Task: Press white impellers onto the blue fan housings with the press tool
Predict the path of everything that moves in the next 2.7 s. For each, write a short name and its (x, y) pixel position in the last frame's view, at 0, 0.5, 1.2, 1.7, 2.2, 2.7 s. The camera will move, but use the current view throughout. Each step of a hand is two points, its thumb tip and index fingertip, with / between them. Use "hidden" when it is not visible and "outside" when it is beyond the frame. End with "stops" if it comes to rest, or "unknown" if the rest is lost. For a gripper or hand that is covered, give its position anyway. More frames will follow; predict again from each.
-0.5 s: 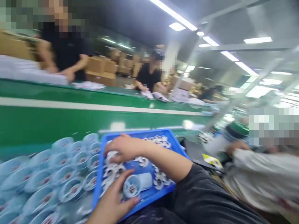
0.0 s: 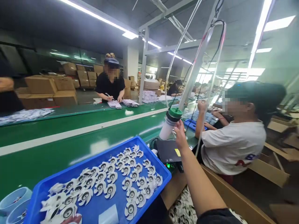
white press tool with green cap: (170, 123) (169, 130) (150, 150) (157, 143) (163, 146) (163, 146)
light blue fan housing: hidden hidden (139, 198) (117, 205) outside outside
right hand: (172, 124)/(174, 119) (166, 135)/(160, 130) (162, 125)/(144, 128) (160, 144)/(155, 131) (137, 183)/(133, 181) (110, 194)/(109, 188)

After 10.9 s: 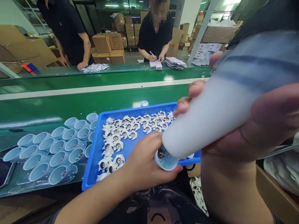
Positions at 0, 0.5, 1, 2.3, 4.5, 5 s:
white press tool with green cap: (234, 96) hidden hidden (212, 135) stops
light blue fan housing: (166, 158) (132, 147) (80, 147) (111, 145) (176, 104) (176, 104)
light blue fan housing: hidden hidden hidden (70, 136) (95, 118) (96, 119)
left hand: (178, 165)/(175, 149) (137, 158)/(129, 137) (70, 152)/(59, 139) (98, 163)/(89, 139) (95, 120)/(95, 117) (99, 119)/(98, 117)

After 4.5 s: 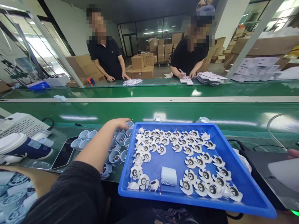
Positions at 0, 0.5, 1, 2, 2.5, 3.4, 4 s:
white press tool with green cap: (286, 174) (286, 174) outside outside (292, 172) stops
light blue fan housing: (129, 125) (131, 126) (168, 151) (179, 168) (143, 149) (146, 153) (157, 179)
white impeller: hidden hidden hidden hidden hidden (183, 166) (155, 179)
left hand: (130, 127)/(130, 124) (133, 127)/(132, 125) (164, 156)/(164, 136) (186, 180)/(184, 152) (156, 153)/(147, 141) (156, 160)/(145, 141) (159, 185)/(158, 172)

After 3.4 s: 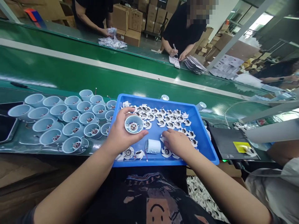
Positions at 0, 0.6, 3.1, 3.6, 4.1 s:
white press tool with green cap: (274, 133) (274, 133) hidden hidden outside
light blue fan housing: (134, 125) (146, 149) (233, 109) stops
light blue fan housing: hidden hidden (100, 76) (155, 131) (195, 155)
white impeller: (164, 138) (147, 148) hidden hidden hidden
left hand: (147, 132)/(134, 112) (148, 153)/(148, 142) (111, 81)/(96, 65) (157, 152)/(158, 115) (206, 172)/(204, 150)
right hand: (165, 141)/(165, 137) (153, 152)/(148, 145) unknown

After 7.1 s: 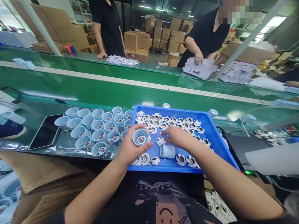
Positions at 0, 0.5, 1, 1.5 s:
light blue fan housing: (141, 138) (146, 145) (157, 148) (157, 141)
white impeller: (164, 135) (160, 131) (159, 148) (157, 139)
left hand: (153, 142)/(144, 128) (150, 152)/(149, 134) (160, 149)/(161, 139) (166, 145)/(163, 131)
right hand: (162, 140)/(162, 136) (160, 135)/(160, 131) (160, 147)/(155, 144) (169, 151)/(167, 151)

